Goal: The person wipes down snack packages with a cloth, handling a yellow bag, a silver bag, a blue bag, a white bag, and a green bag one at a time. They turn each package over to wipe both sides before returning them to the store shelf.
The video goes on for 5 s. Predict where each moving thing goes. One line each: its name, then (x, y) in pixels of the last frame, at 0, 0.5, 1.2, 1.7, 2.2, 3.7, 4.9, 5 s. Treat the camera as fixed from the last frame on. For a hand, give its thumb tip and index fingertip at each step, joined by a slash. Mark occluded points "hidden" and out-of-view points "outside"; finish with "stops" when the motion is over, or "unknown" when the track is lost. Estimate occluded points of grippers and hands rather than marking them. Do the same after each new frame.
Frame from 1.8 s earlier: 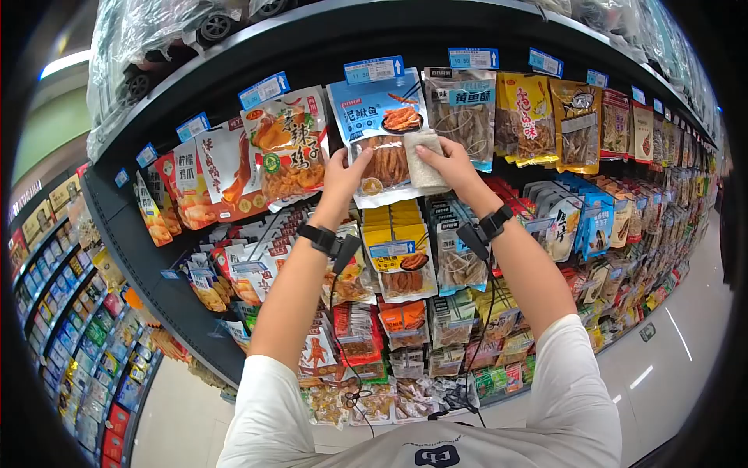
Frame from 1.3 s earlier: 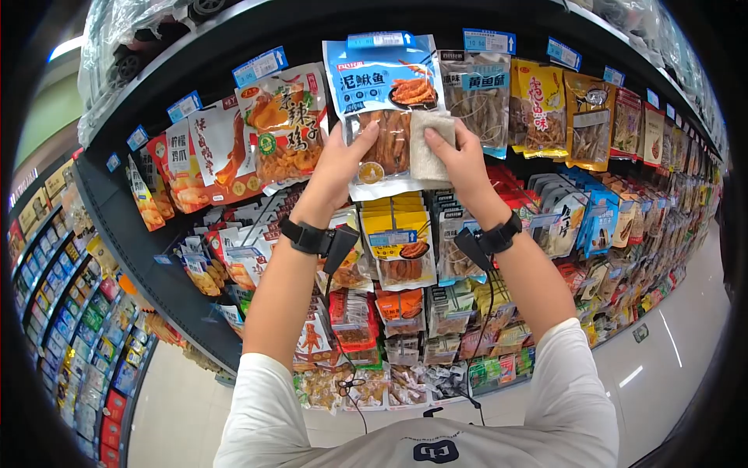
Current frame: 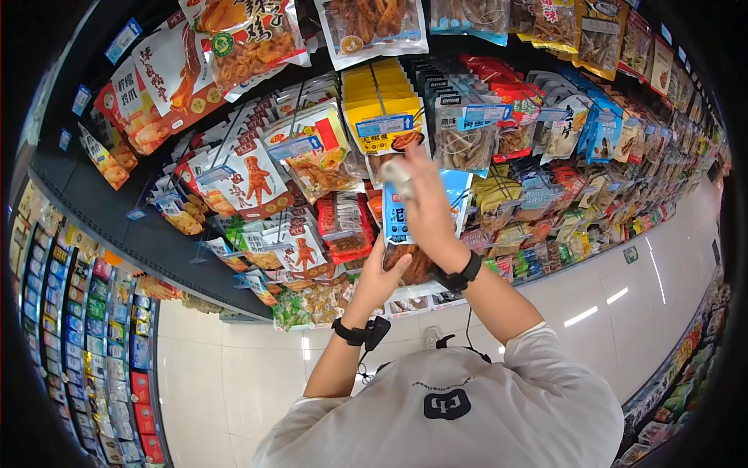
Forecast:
blue fish snack bag: (423, 223) (412, 234) (399, 218) (394, 211) (365, 209) (416, 233) (416, 267) (419, 263)
off-white cloth: (397, 178) (397, 213) (405, 254) (410, 251) (400, 273) (456, 260) (414, 247) (414, 240)
left hand: (409, 256)/(390, 225) (400, 269)/(383, 236) (395, 257)/(378, 232) (395, 246)/(385, 228) (366, 238)/(364, 222) (379, 274)/(367, 244) (410, 291)/(402, 270) (415, 289)/(408, 268)
right hand: (408, 190)/(399, 157) (412, 219)/(394, 194) (416, 258)/(394, 243) (423, 255)/(413, 233) (416, 267)/(394, 255) (422, 262)/(433, 230) (409, 273)/(395, 245) (422, 254)/(417, 219)

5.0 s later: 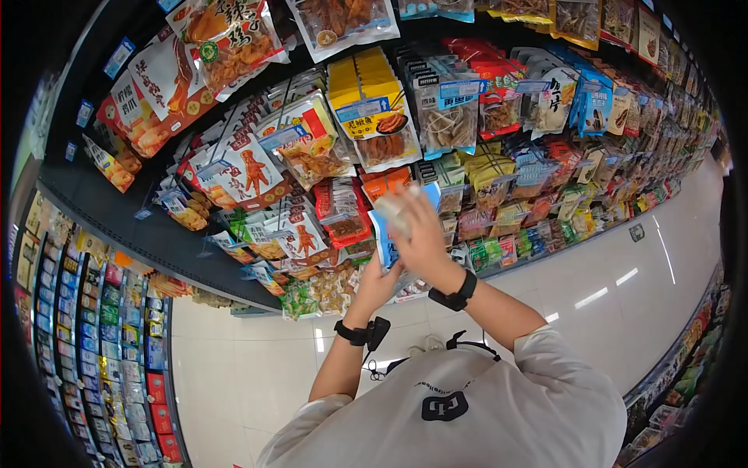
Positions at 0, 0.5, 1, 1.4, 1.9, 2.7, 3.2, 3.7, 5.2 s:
blue fish snack bag: (406, 238) (415, 216) (381, 209) (367, 223) (362, 233) (331, 208) (330, 223) (329, 184) outside
off-white cloth: (394, 213) (389, 250) (406, 236) (406, 207) (394, 196) (362, 256) (385, 207) (359, 197) outside
left hand: (402, 262)/(395, 243) (402, 252)/(396, 232) (385, 225)/(383, 210) (365, 237)/(373, 223) (349, 243)/(362, 233) (307, 233)/(330, 213) (292, 239)/(322, 215) (320, 219)/(323, 193) outside
right hand: (403, 226)/(395, 193) (398, 240)/(390, 212) (409, 240)/(400, 214) (407, 219)/(397, 193) (397, 211)/(390, 185) (377, 267)/(351, 256) (388, 226)/(372, 202) (358, 213)/(355, 173) outside

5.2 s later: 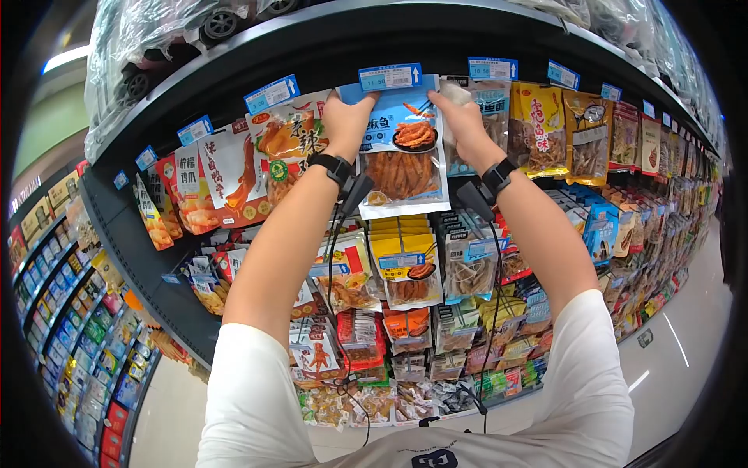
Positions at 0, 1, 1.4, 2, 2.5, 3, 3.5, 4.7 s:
blue fish snack bag: (395, 146) (340, 237) stops
off-white cloth: (453, 96) (465, 171) (492, 328) (492, 426) (330, 359) (315, 373) (330, 365) (322, 354)
left hand: (373, 94)/(354, 93) (393, 195)/(379, 163) outside (320, 465)/(318, 467) (315, 390)/(311, 364) (299, 366)/(306, 359) (321, 364)/(324, 356) (315, 359)/(330, 357)
right hand: (431, 94)/(433, 99) (449, 175)/(465, 156) (498, 434)/(505, 425) (485, 434)/(489, 422) (326, 370)/(337, 346) (326, 358)/(326, 356) (336, 349)/(333, 348) (321, 370)/(319, 358)

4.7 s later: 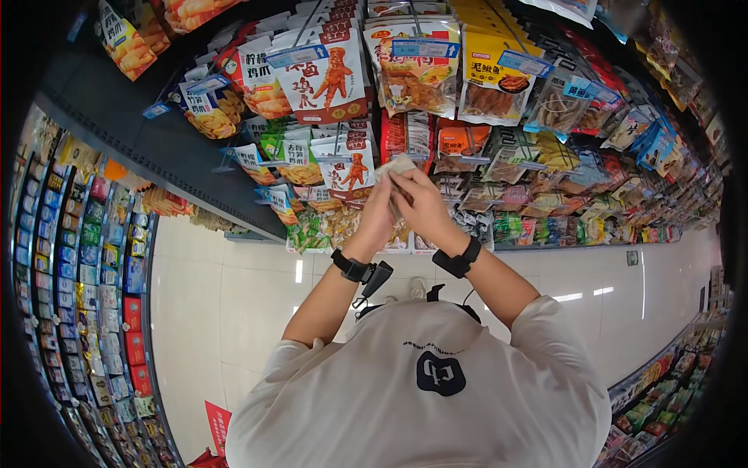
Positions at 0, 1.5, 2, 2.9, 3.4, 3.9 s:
off-white cloth: (396, 168) (408, 172) (416, 196) (423, 200) (436, 178) outside
left hand: (385, 177)/(402, 173) (404, 190)/(407, 189) (404, 191)/(406, 181) (411, 204)/(413, 200) (438, 178)/(440, 164) outside
right hand: (397, 193)/(394, 175) (413, 197)/(414, 179) (425, 194)/(417, 185) (442, 200)/(431, 183) (440, 180)/(442, 141) outside

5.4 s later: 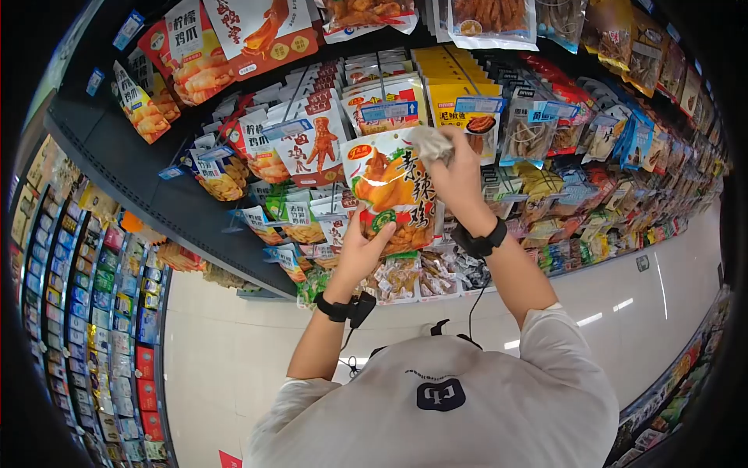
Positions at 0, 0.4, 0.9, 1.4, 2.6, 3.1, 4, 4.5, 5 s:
off-white cloth: (429, 144) (401, 186) (386, 210) (407, 163) (393, 239) (395, 229) (407, 210) (413, 201) (438, 177)
white and orange spicy chicken snack bag: (392, 193) (402, 211) (412, 216) (408, 203) (361, 171) (334, 177) (391, 195) (386, 213) (377, 211)
left hand: (392, 225)/(369, 201) (399, 235)/(382, 208) (400, 241)/(388, 216) (404, 229)/(389, 202) (359, 196)/(381, 194) (323, 201)/(359, 186) (368, 206)/(362, 187) (380, 217)/(379, 207) (371, 220)/(370, 210)
right hand: (428, 154)/(434, 133) (425, 185)/(409, 167) (405, 205)/(392, 190) (422, 172)/(418, 151) (409, 247)/(387, 229) (412, 237)/(389, 220) (423, 219)/(423, 183) (419, 208)/(415, 183) (439, 165)/(444, 158)

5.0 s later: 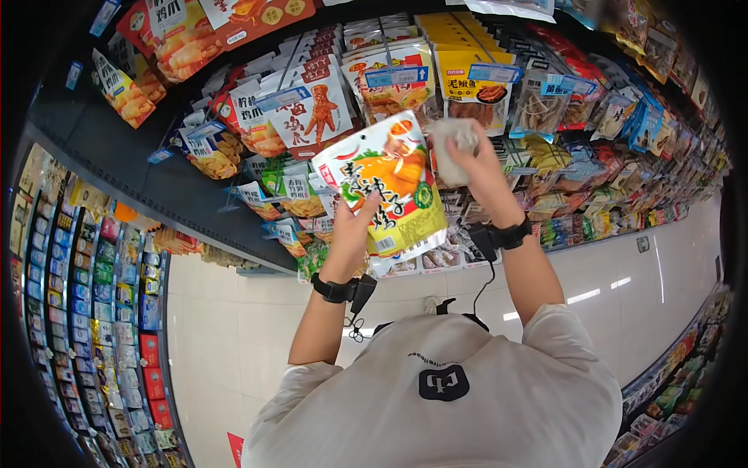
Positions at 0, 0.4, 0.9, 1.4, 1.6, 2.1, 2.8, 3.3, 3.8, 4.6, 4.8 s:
off-white cloth: (451, 149) (445, 160) (443, 160) (394, 200) (401, 180) (431, 121) (418, 192) (427, 171) (385, 240) (463, 194) (436, 194)
white and orange spicy chicken snack bag: (383, 185) (386, 184) (388, 189) (412, 212) (414, 215) (414, 180) (377, 158) (383, 161) (372, 143) (343, 151) (349, 138)
left hand: (378, 196)/(375, 184) (372, 192)/(370, 180) (377, 197)/(371, 183) (414, 217)/(402, 188) (412, 222)/(402, 194) (409, 236)/(401, 208) (388, 220)/(374, 194) (387, 218)/(381, 196) (353, 198)/(369, 187) (329, 198)/(347, 185) (337, 198)/(350, 184)
right hand: (452, 135)/(457, 128) (432, 154)/(442, 143) (431, 158)/(441, 143) (409, 198)/(396, 182) (415, 180)/(401, 161) (448, 131)/(440, 102) (437, 206)/(418, 181) (439, 184)/(429, 154) (404, 240)/(378, 234) (474, 205)/(468, 181) (461, 198)/(449, 173)

